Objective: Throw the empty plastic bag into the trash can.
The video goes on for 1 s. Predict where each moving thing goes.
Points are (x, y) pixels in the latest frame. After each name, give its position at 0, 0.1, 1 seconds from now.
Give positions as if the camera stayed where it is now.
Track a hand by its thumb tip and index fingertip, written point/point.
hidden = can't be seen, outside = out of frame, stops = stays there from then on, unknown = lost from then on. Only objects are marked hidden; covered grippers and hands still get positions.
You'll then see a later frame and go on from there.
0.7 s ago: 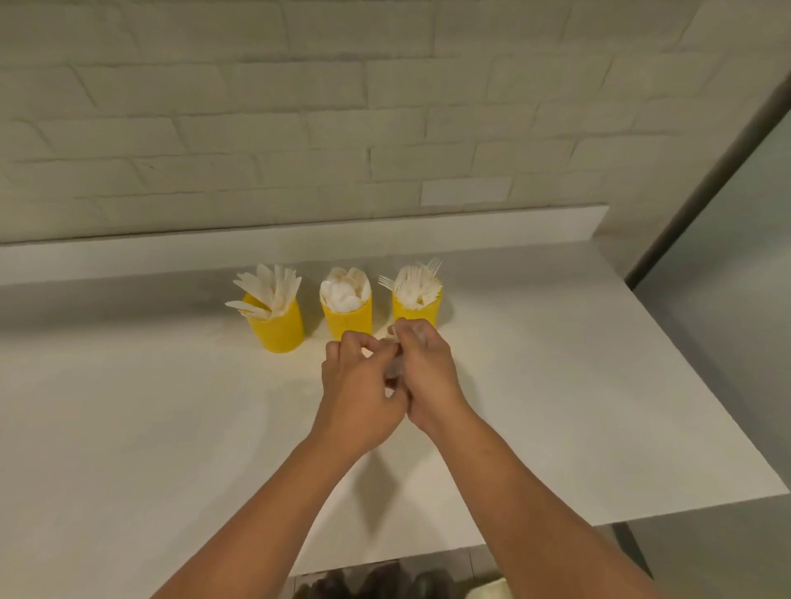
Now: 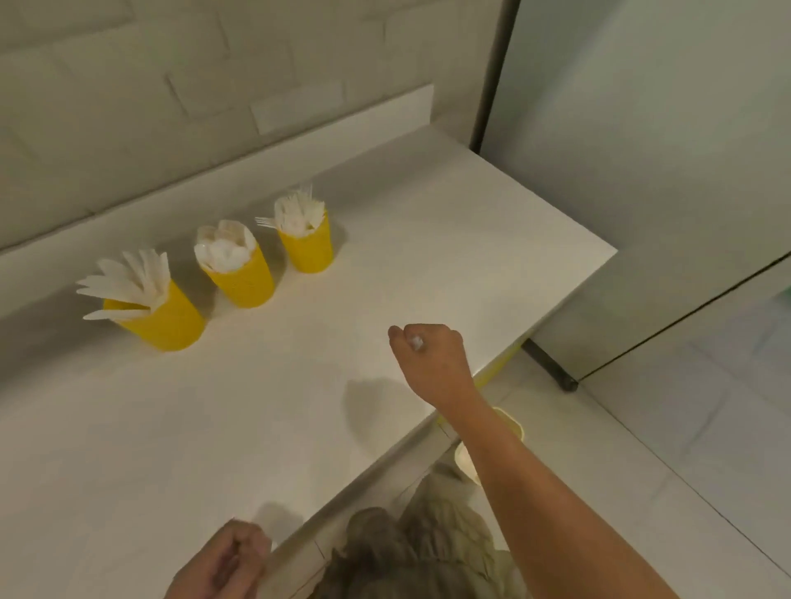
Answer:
crumpled clear plastic bag: (418, 342) (443, 359) (531, 443)
left hand: (272, 552)/(267, 578) (320, 476)/(325, 478) (518, 444)/(521, 437)
right hand: (400, 332)/(430, 354) (424, 344)/(451, 375) (533, 453)/(544, 450)

